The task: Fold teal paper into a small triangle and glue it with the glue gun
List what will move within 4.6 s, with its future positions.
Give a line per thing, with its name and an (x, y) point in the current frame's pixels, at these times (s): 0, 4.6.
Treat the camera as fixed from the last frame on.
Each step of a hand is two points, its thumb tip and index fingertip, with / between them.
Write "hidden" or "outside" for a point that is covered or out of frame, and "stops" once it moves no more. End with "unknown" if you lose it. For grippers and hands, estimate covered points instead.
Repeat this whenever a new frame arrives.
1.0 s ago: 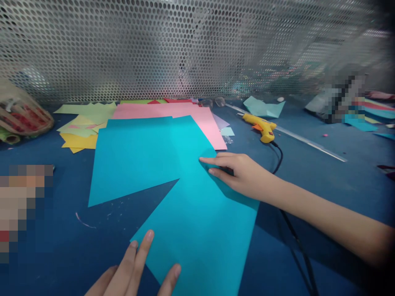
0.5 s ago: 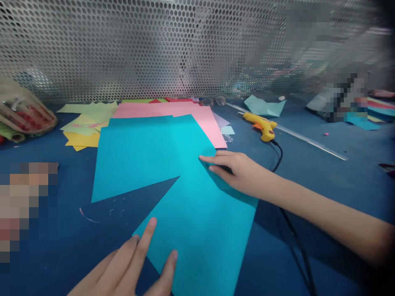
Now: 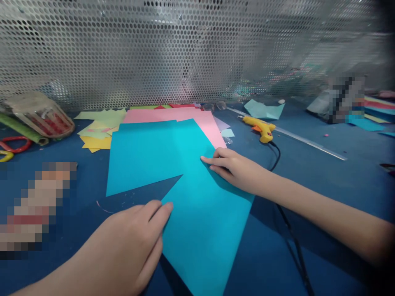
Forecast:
teal paper sheet: (202, 212) (200, 221)
left hand: (157, 224)/(176, 206) (193, 201)/(189, 187)
right hand: (212, 167)/(200, 161) outside

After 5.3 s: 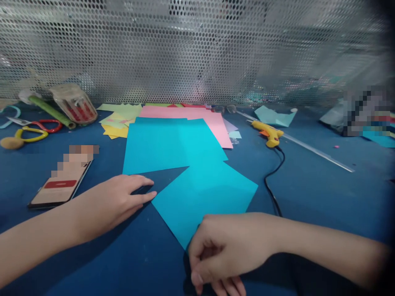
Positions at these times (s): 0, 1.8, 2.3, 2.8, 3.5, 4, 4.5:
teal paper sheet: (202, 196) (192, 169) (201, 171) (204, 174) (201, 173) (201, 167) (202, 167)
right hand: (197, 283)/outside (203, 146)/(203, 150) (203, 146)/(203, 146) (203, 151)/(197, 148) (195, 162)/(186, 157) (184, 224)/(168, 200) (179, 229)/(168, 201)

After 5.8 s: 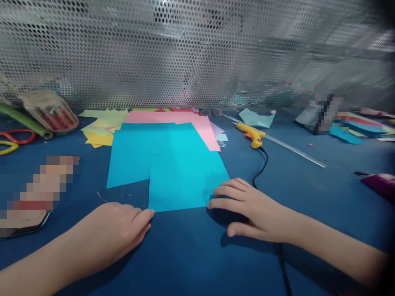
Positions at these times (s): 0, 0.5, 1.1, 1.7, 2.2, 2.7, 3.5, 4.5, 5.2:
right hand: (227, 236)/(208, 211) (253, 224)/(231, 206) (244, 233)/(216, 207) (185, 242)/(166, 216) (192, 233)/(170, 214) (191, 229)/(170, 214) (187, 229)/(171, 214) (221, 220)/(207, 209) (250, 201)/(244, 203)

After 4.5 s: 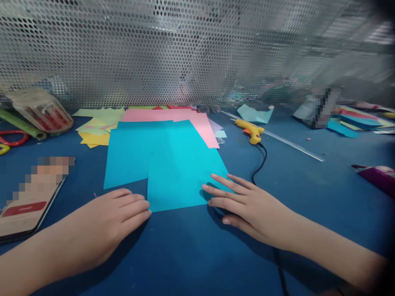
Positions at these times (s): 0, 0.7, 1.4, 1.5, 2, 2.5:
teal paper sheet: (187, 177) (188, 177) (186, 178) (185, 178) (187, 185) (183, 188)
left hand: (123, 215)/(153, 219) (128, 216)/(152, 221) (132, 221)/(148, 225) (130, 221)/(148, 223) (136, 197)/(142, 162) (131, 196)/(130, 154)
right hand: (222, 218)/(207, 208) (250, 198)/(245, 201) (191, 168)/(187, 149) (191, 167)/(186, 148) (198, 156)/(200, 162) (201, 155)/(201, 156)

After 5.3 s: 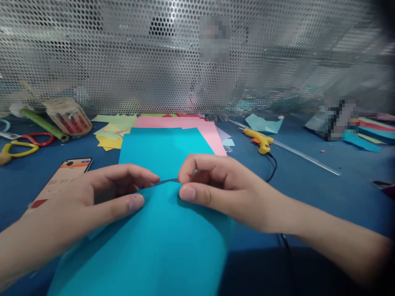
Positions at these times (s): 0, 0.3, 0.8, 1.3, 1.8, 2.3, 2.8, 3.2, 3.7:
teal paper sheet: (154, 243) (167, 244) (164, 240) stops
right hand: (170, 200)/(186, 196) (173, 191)/(176, 192) (180, 195)/(179, 195) (186, 189)/(184, 188) (195, 198)/(185, 195) (194, 199)/(186, 196) (194, 199)/(185, 195) (194, 198)/(185, 193) (198, 201)/(185, 195)

